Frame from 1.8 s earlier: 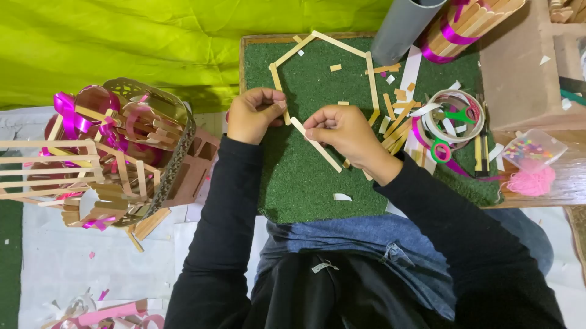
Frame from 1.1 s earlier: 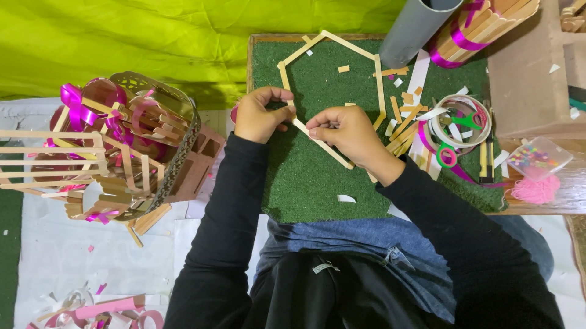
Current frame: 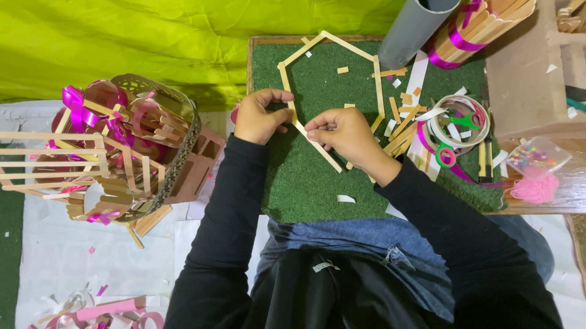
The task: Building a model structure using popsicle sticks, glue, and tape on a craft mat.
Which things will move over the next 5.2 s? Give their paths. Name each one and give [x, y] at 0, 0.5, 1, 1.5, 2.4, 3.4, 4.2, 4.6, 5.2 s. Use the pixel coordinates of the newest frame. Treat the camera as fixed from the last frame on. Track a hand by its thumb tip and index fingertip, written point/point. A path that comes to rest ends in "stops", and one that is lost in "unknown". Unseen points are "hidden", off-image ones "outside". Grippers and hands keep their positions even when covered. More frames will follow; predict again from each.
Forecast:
left hand: [289, 113]/[289, 99] [290, 113]/[288, 98] [289, 112]/[288, 99] [296, 123]/[280, 89] [293, 116]/[278, 90] [323, 157]/[326, 137] [348, 174]/[345, 151] [350, 160]/[353, 152] [356, 153]/[354, 142]
right hand: [310, 136]/[308, 128] [312, 134]/[310, 126] [311, 135]/[308, 127] [310, 137]/[308, 129] [376, 108]/[376, 104] [366, 151]/[353, 153] [363, 144]/[354, 144] [370, 139]/[362, 140] [369, 139]/[364, 136]

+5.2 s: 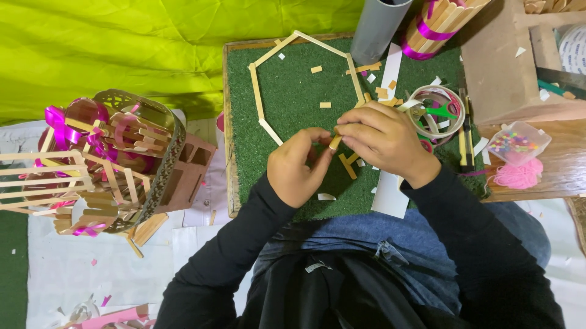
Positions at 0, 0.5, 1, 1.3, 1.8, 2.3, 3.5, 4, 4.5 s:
hexagonal popsicle stick frame: [305, 91] [306, 87] [305, 79] stops
left hand: [331, 147]/[327, 136] [331, 148]/[330, 141] [332, 140]/[327, 139] [330, 139]/[325, 140] [329, 137]/[323, 142] [328, 138]/[324, 145] [331, 145]/[333, 143] [327, 147]/[331, 151] [332, 149]/[334, 150]
right hand: [343, 132]/[337, 129] [344, 131]/[340, 132] [345, 135]/[335, 133] [346, 135]/[337, 139] [343, 137]/[334, 139] [340, 138]/[332, 142] [344, 137]/[332, 142] [339, 140]/[330, 142] [342, 136]/[337, 139]

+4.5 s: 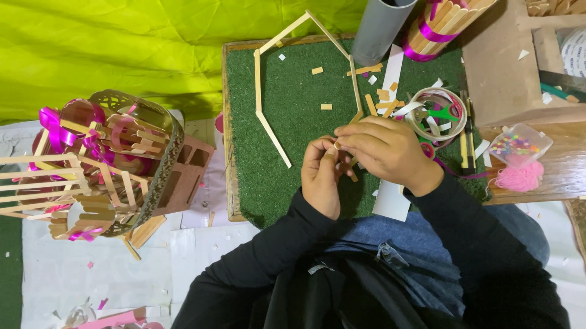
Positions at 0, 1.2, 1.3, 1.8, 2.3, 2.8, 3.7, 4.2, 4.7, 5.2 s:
pale popsicle stick: [275, 140] [275, 136] [277, 136] [276, 136] [277, 143] [285, 135] [291, 124] [353, 67] [398, 81] [398, 81]
small white tape backing piece: [336, 145] [365, 182] [365, 185] [365, 203] stops
left hand: [333, 149]/[336, 150] [365, 189]/[364, 200] [368, 201]/[360, 200] [263, 139]/[262, 130] [263, 107]/[250, 97] [268, 103]/[262, 95] [269, 99]/[265, 101] stops
right hand: [345, 137]/[340, 140] [346, 135]/[339, 139] [346, 139]/[338, 141] [343, 145]/[333, 149] [344, 151]/[331, 156] [291, 157]/[293, 139] [310, 135]/[302, 129] [385, 82]/[372, 67] [381, 137]/[378, 140] [376, 106]/[376, 99]

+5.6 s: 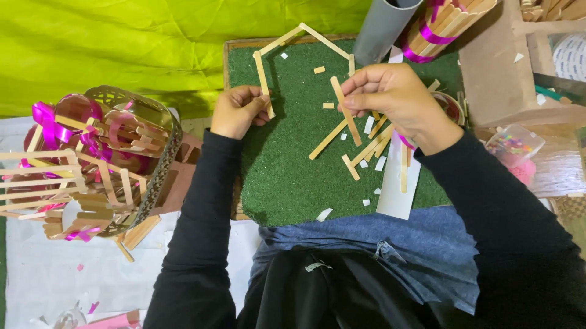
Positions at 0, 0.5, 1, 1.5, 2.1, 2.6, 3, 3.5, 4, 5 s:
wooden popsicle stick: [346, 111] [384, 104] stops
wooden popsicle stick: [369, 147] [365, 152] [343, 113] [295, 136] stops
left hand: [264, 99]/[267, 98] [264, 98]/[266, 97] [262, 98]/[264, 95] [263, 96]/[266, 94] [264, 96]/[267, 95] [263, 97]/[266, 96] [263, 96]/[265, 96] [264, 96]/[266, 96] [274, 110]/[264, 91] [272, 108]/[256, 88]
right hand: [349, 103]/[343, 92] [372, 156]/[367, 151] [335, 111]/[334, 102] [287, 125]/[286, 117] [287, 123]/[285, 116] [287, 124]/[285, 119] [288, 123]/[286, 119] [288, 124]/[286, 119] [289, 118]/[287, 112] [334, 146]/[328, 147]

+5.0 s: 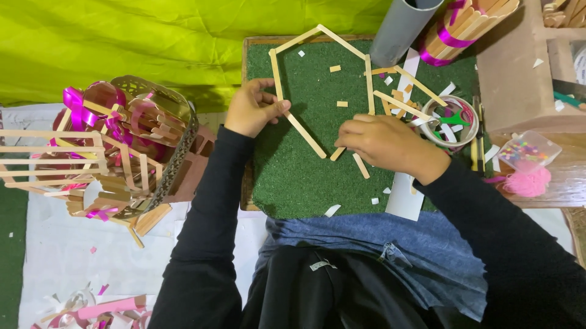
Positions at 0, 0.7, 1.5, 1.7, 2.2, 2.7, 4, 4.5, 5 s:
wooden popsicle stick: [305, 134] [311, 152] [313, 147] [313, 147] [308, 139] [305, 129] [306, 132] [304, 133] [304, 137]
left hand: [288, 105]/[273, 84] [315, 157]/[314, 147] [323, 153]/[316, 147] [324, 153]/[316, 147] [327, 151]/[316, 150] [330, 158]/[326, 155] [294, 119]/[290, 107] [280, 64]/[267, 50] [273, 67]/[269, 58]
right hand: [346, 145]/[340, 145] [342, 144]/[337, 144] [345, 146]/[337, 148] [346, 146]/[337, 149] [348, 148]/[337, 149] [411, 107]/[394, 106] [383, 116]/[366, 115] [372, 91]/[372, 75] [390, 97]/[386, 87]

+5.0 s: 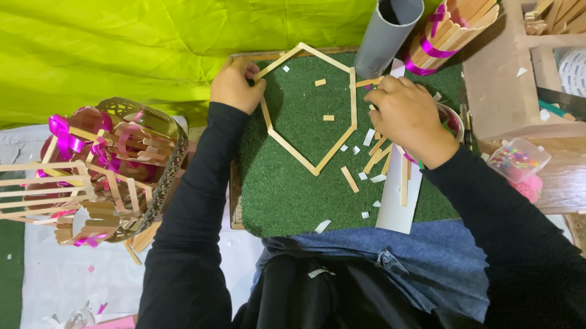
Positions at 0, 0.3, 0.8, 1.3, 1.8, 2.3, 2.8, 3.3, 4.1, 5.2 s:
wooden popsicle stick: [293, 152] [298, 155] [299, 157] [292, 162] [301, 167] [300, 164] [299, 167] [293, 166] [292, 171] [282, 151]
left hand: [258, 84]/[254, 75] [258, 84]/[255, 75] [256, 79]/[252, 71] [248, 82]/[243, 73] [319, 126]/[309, 103] [351, 66]/[360, 47] [356, 75]/[362, 67] [264, 80]/[243, 49] [258, 100]/[249, 86] [298, 189]/[296, 156]
right hand: [376, 110]/[371, 100] [361, 112]/[359, 86] [357, 114]/[365, 71] [352, 112]/[359, 75] [354, 108]/[357, 84] [358, 110]/[354, 91] [364, 101]/[362, 82] [361, 97]/[367, 64] [359, 100]/[361, 69] [367, 92]/[376, 62]

